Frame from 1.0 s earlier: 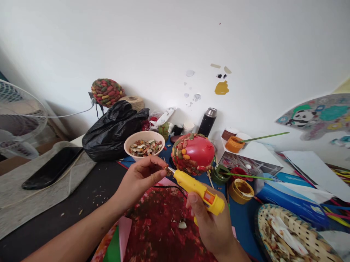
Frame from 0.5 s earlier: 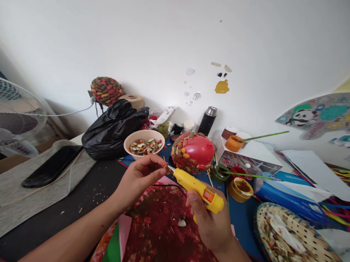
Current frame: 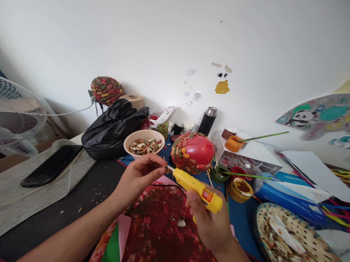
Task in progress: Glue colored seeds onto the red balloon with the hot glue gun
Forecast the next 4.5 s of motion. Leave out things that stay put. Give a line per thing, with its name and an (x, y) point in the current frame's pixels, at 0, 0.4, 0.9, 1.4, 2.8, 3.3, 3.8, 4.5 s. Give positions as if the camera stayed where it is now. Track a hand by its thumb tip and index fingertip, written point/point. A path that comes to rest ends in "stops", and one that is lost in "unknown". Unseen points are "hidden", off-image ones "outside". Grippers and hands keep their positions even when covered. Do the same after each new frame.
yellow hot glue gun: (197, 189) (196, 189) (196, 189) (196, 188) (196, 188) (195, 188) (194, 188) (182, 193)
left hand: (169, 169)/(164, 166) (168, 168)/(164, 166) (168, 167)/(163, 165) (168, 166)/(163, 165) (164, 164)/(160, 161) stops
right hand: (187, 188)/(190, 208) (186, 188)/(188, 209) (186, 187)/(188, 208) (185, 187)/(188, 208) (187, 186)/(189, 208) (185, 185)/(188, 207) (184, 186)/(187, 207) (173, 192)/(177, 212)

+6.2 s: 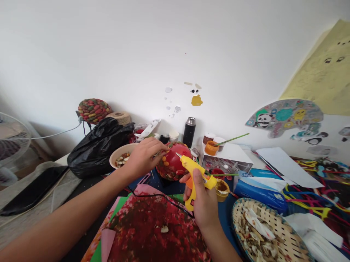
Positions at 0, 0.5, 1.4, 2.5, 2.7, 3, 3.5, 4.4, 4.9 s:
yellow hot glue gun: (197, 175) (195, 176) (189, 178) (188, 179) (188, 180) (184, 182) (180, 185) (177, 184) (178, 187)
small pale seed: hidden hidden hidden hidden hidden hidden (136, 152) (148, 166) (135, 150)
left hand: (166, 151)/(168, 153) (165, 151)/(168, 153) (168, 152)/(172, 153) (157, 154)/(164, 151) (133, 145)/(137, 144) (134, 160)/(133, 159) (134, 154)/(136, 152) (148, 169)/(151, 162) (137, 153)/(138, 148)
right hand: (196, 167)/(181, 182) (194, 167)/(180, 183) (187, 171)/(173, 187) (183, 174)/(175, 189) (183, 175)/(175, 189) (178, 179)/(170, 193) (171, 183)/(168, 194) (169, 181)/(165, 196) (167, 186)/(166, 198)

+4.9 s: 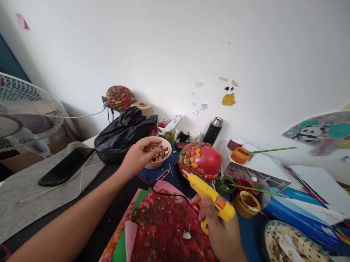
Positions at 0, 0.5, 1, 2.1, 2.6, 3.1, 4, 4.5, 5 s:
yellow hot glue gun: (211, 196) (205, 201) (200, 203) (192, 207) (188, 208) (197, 203) (205, 192) (202, 194) (216, 192)
small olive-green painted seed: hidden hidden hidden hidden hidden (174, 159) (190, 200) (188, 202) (191, 207)
left hand: (163, 149)/(163, 143) (154, 151)/(158, 150) (156, 151)/(154, 154) (165, 152)/(161, 156) (164, 152)/(163, 154) (177, 159)/(171, 158) (194, 202)/(187, 201) (190, 199)/(187, 202) (193, 212)/(191, 209)
right hand: (202, 194)/(193, 204) (196, 200)/(196, 220) (190, 204)/(188, 219) (184, 208)/(191, 227) (179, 208)/(185, 225) (188, 204)/(189, 222) (194, 190)/(192, 195) (191, 192)/(192, 202) (218, 187)/(195, 191)

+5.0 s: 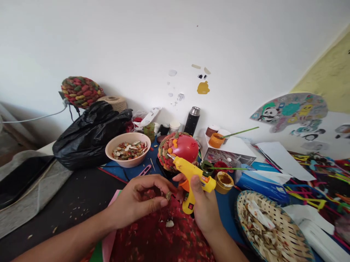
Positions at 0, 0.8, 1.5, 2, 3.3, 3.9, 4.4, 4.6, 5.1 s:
yellow hot glue gun: (193, 177) (201, 177) (187, 182) (185, 183) stops
small olive-green painted seed: (168, 196) (173, 239) (155, 162) (157, 167) (160, 168) (158, 166) (157, 166) (157, 165) (155, 163)
left hand: (170, 201)/(170, 198) (177, 254)/(178, 257) (157, 161)/(155, 167) (162, 166)/(159, 168) (163, 169)/(160, 171) (162, 168)/(160, 169) (160, 166)/(157, 168) stops
right hand: (193, 173)/(175, 180) (205, 173)/(180, 178) (180, 184)/(171, 191) (178, 184)/(176, 199) (177, 181)/(179, 201) stops

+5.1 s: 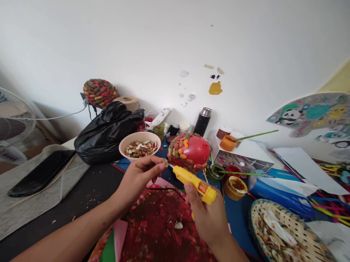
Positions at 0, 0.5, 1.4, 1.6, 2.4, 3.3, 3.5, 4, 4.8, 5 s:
yellow hot glue gun: (194, 184) (193, 185) (191, 186) (192, 185) (189, 185) (219, 176) (215, 178) stops
small olive-green painted seed: (166, 163) (165, 162) (165, 162) (164, 161) (154, 151) (181, 146) hidden hidden hidden hidden
left hand: (169, 164)/(165, 167) (169, 163)/(165, 166) (167, 162)/(164, 165) (166, 161)/(164, 164) (157, 153)/(151, 154) (178, 148)/(181, 148) (178, 148)/(181, 147) (179, 148)/(185, 148) (178, 154)/(186, 154) (179, 152)/(185, 153)
right hand: (186, 182)/(188, 203) (185, 183)/(188, 204) (184, 184)/(184, 203) (184, 183)/(184, 202) (181, 184)/(184, 202) (223, 170)/(198, 183) (217, 171)/(195, 185) (215, 171)/(194, 185) (215, 171)/(195, 185) (212, 172)/(194, 186)

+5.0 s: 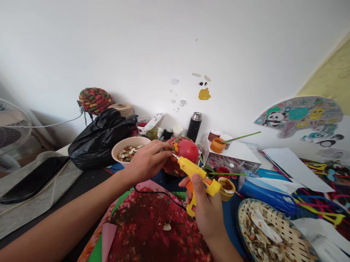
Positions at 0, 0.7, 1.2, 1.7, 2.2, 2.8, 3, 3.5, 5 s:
yellow hot glue gun: (197, 177) (196, 178) (194, 178) (191, 181) (191, 181) (189, 181) (188, 182) (188, 182) (209, 175)
left hand: (167, 155)/(174, 156) (169, 156)/(175, 154) (169, 155)/(176, 155) (167, 156)/(176, 156) (167, 155)/(176, 157) (168, 157)/(178, 156) (166, 158)/(177, 157) (165, 158)/(177, 157) (167, 160)/(170, 143)
right hand: (194, 171)/(180, 187) (195, 171)/(179, 187) (191, 173)/(177, 188) (186, 177)/(175, 189) (187, 176)/(174, 190) (183, 177)/(172, 190) (182, 179)/(173, 191) (181, 180)/(173, 191) (204, 170)/(189, 181)

